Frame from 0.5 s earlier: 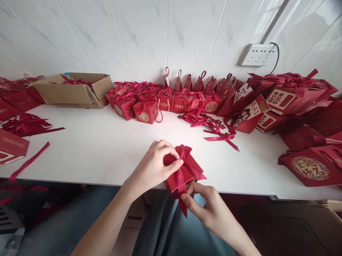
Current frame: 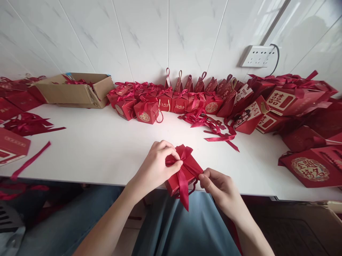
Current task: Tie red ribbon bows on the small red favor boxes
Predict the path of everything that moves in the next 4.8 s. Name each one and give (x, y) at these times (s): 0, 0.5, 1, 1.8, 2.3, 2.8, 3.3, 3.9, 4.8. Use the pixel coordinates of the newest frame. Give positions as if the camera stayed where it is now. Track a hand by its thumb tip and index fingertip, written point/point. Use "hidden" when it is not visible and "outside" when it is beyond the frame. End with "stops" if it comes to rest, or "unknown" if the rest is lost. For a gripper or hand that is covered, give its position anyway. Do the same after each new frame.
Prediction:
left hand: (180, 161)/(178, 162) (180, 162)/(179, 164) (164, 162)/(164, 160) (161, 161)/(155, 175) (160, 160)/(154, 173) (162, 157)/(156, 170) (161, 156)/(154, 170) (178, 155)/(175, 158) (163, 153)/(156, 166)
right hand: (198, 173)/(204, 188) (206, 170)/(213, 186) (207, 143)/(208, 159) (186, 144)/(189, 155) (189, 145)/(191, 157) (181, 188)/(169, 176) (167, 207)/(166, 206) (200, 162)/(208, 179) (202, 190)/(200, 144)

